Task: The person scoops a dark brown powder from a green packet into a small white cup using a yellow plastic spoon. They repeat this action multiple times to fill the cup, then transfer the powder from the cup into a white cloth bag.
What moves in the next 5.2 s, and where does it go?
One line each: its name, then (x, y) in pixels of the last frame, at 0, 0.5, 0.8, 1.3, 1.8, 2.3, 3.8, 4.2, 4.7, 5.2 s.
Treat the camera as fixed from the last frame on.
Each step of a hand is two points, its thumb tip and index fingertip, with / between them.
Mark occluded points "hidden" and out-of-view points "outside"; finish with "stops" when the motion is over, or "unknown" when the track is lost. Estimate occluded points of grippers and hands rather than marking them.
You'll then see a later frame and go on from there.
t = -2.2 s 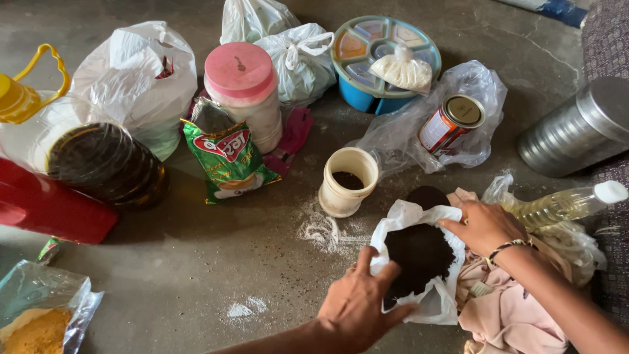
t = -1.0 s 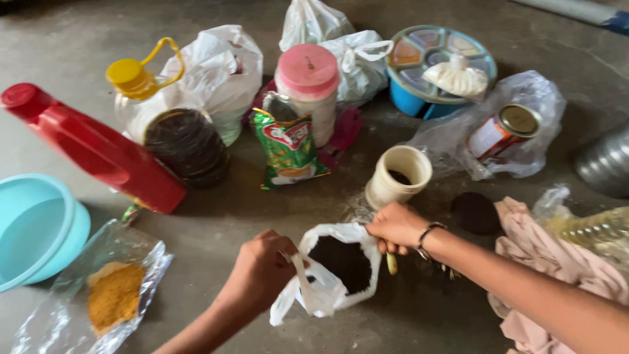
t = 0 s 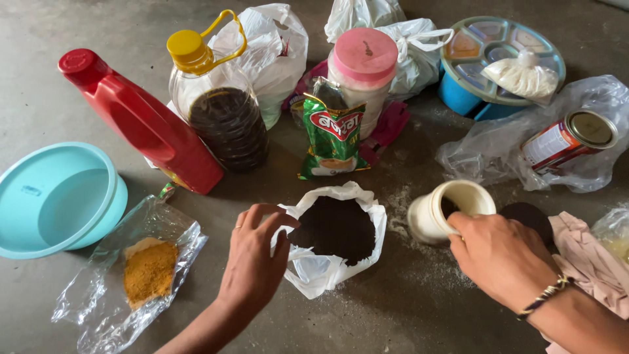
white plastic bag of dark powder: (332, 236) (324, 232) (327, 237) (327, 238) (324, 238) (328, 239) (329, 239) (332, 239) (322, 247) (327, 240)
small white plastic cup: (450, 210) (417, 198) stops
yellow plastic spoon: (415, 201) (397, 222) (378, 228) (351, 237) (358, 242) (363, 241) (445, 213) (432, 201) (354, 243) (367, 252)
left hand: (285, 235)/(295, 221) (326, 301)/(326, 292) (311, 272)/(321, 264) (298, 213)/(301, 207) (309, 239)/(308, 227) (307, 235)/(308, 225) (309, 241)/(312, 233) (303, 235)/(303, 221) (285, 235)/(270, 217) (284, 215)/(278, 220)
right hand: (455, 237)/(461, 232) (385, 229)/(374, 227) (367, 222)/(360, 217) (360, 263)/(354, 247) (361, 250)/(361, 239) (378, 249)/(371, 246) (452, 213)/(459, 209) (440, 206)/(447, 200) (368, 238)/(363, 233) (387, 253)/(380, 249)

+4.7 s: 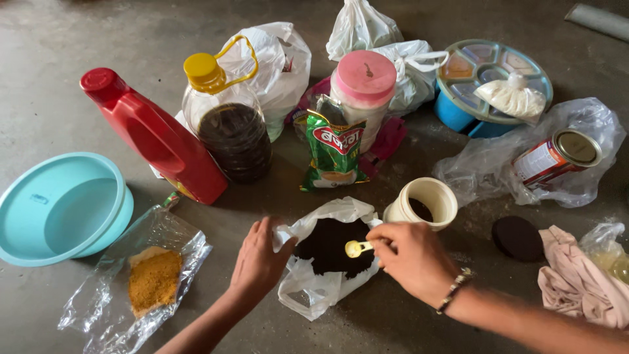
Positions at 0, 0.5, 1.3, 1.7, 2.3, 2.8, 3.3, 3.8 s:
yellow plastic spoon: (361, 248) (373, 257) (362, 238) (434, 191) (412, 195) (345, 229) (358, 228) (450, 180)
left hand: (293, 240)/(279, 223) (292, 220)/(286, 225) (287, 220)/(281, 227) (291, 221)/(284, 227) (292, 219)/(285, 227) (289, 219)/(283, 228) (288, 219)/(281, 226) (307, 259)/(284, 242)
right hand: (375, 243)/(369, 238) (393, 258)/(386, 254) (391, 244)/(381, 244) (470, 205)/(457, 200) (441, 199)/(436, 187) (359, 228)/(356, 223) (384, 233)/(378, 232) (488, 194)/(474, 192)

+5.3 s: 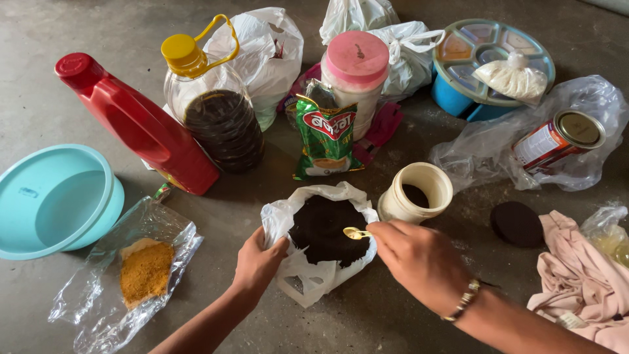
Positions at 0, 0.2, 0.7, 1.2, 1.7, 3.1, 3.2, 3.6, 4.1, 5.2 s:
yellow plastic spoon: (359, 233) (361, 230) (358, 233) (353, 246) (353, 243) (365, 229) (363, 229) (340, 240) (370, 230) (363, 227)
left hand: (284, 240)/(280, 231) (287, 243)/(284, 233) (293, 238)/(288, 226) (294, 235)/(291, 228) (306, 246)/(286, 227) (298, 247)/(281, 226) (299, 247)/(283, 226) (300, 244)/(288, 225) (295, 247)/(279, 225) (297, 249)/(283, 228)
right hand: (378, 241)/(372, 228) (375, 234)/(374, 227) (375, 235)/(373, 231) (370, 245)/(366, 242) (381, 243)/(374, 243) (382, 231)/(379, 220) (376, 230)/(374, 223) (355, 236)/(350, 235) (402, 235)/(390, 232) (377, 242)/(375, 228)

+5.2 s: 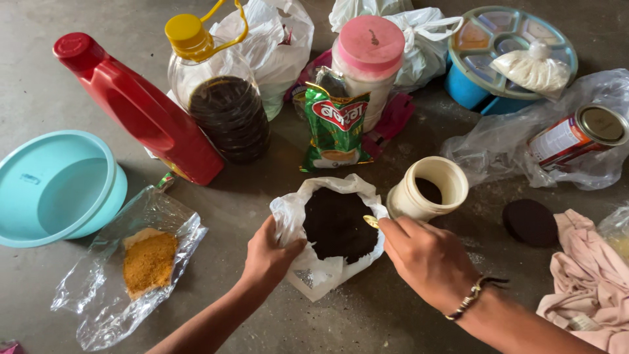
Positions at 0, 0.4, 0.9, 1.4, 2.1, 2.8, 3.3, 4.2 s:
yellow plastic spoon: (372, 222) (354, 234) (360, 225) (449, 174) (382, 199) (356, 228) (419, 188) (387, 203)
right hand: (386, 237)/(385, 223) (370, 232)/(366, 228) (387, 234)/(381, 229) (485, 186)/(475, 177) (404, 207)/(402, 193) (369, 230)/(363, 225) (457, 199)/(440, 194) (412, 207)/(408, 196)

